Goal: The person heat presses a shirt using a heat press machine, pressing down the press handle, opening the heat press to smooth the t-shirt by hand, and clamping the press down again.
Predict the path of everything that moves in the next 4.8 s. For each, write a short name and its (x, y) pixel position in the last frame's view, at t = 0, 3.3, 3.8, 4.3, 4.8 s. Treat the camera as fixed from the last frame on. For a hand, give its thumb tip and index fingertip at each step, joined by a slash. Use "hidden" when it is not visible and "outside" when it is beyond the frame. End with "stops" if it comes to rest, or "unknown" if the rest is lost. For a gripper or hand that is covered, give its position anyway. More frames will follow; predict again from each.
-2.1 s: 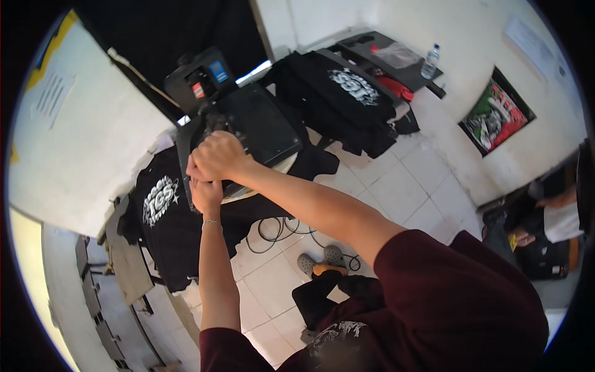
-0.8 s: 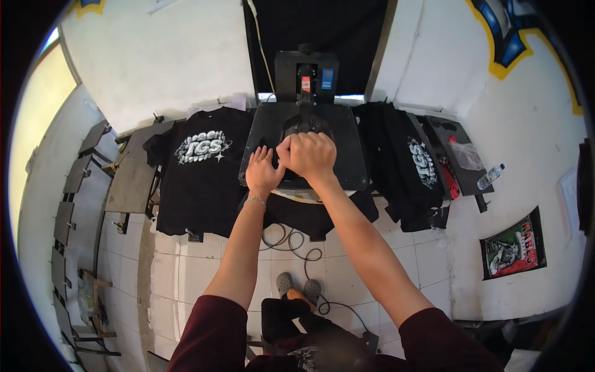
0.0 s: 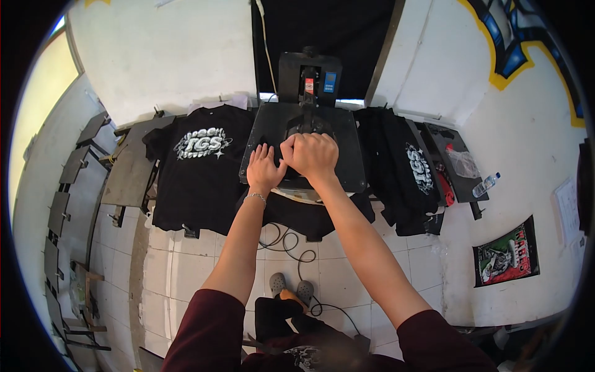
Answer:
black heat press lid with handle: (305, 140) (322, 79) (312, 88) stops
black t-shirt with large oval TGS logo: (302, 216) (302, 216) (311, 163) (308, 164) (307, 169)
left hand: (282, 160)/(270, 146) (275, 71)/(275, 33) (303, 182)/(299, 163) (312, 180)/(306, 160) (302, 172)/(293, 153)
right hand: (293, 137)/(299, 147) outside (313, 185)/(324, 174) (306, 132)/(312, 133) (305, 157)/(315, 143)

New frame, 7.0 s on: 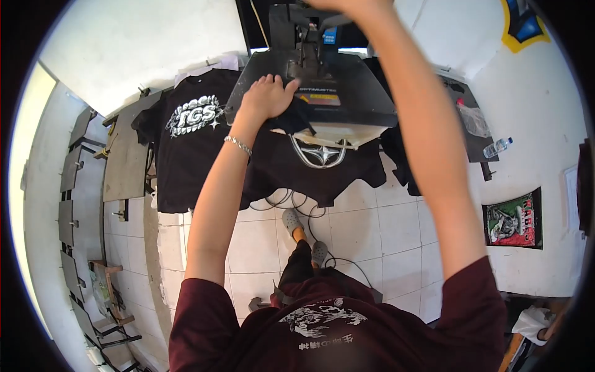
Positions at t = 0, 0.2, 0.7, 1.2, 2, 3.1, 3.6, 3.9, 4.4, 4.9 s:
black heat press lid with handle: (313, 86) (313, 104) stops
left hand: (296, 92)/(277, 83) (294, 107)/(274, 95) (291, 134)/(278, 113) (292, 137)/(280, 118) stops
right hand: outside (298, 42)/(309, 57) (295, 113)/(305, 130) (295, 123)/(304, 136) (298, 123)/(305, 136) stops

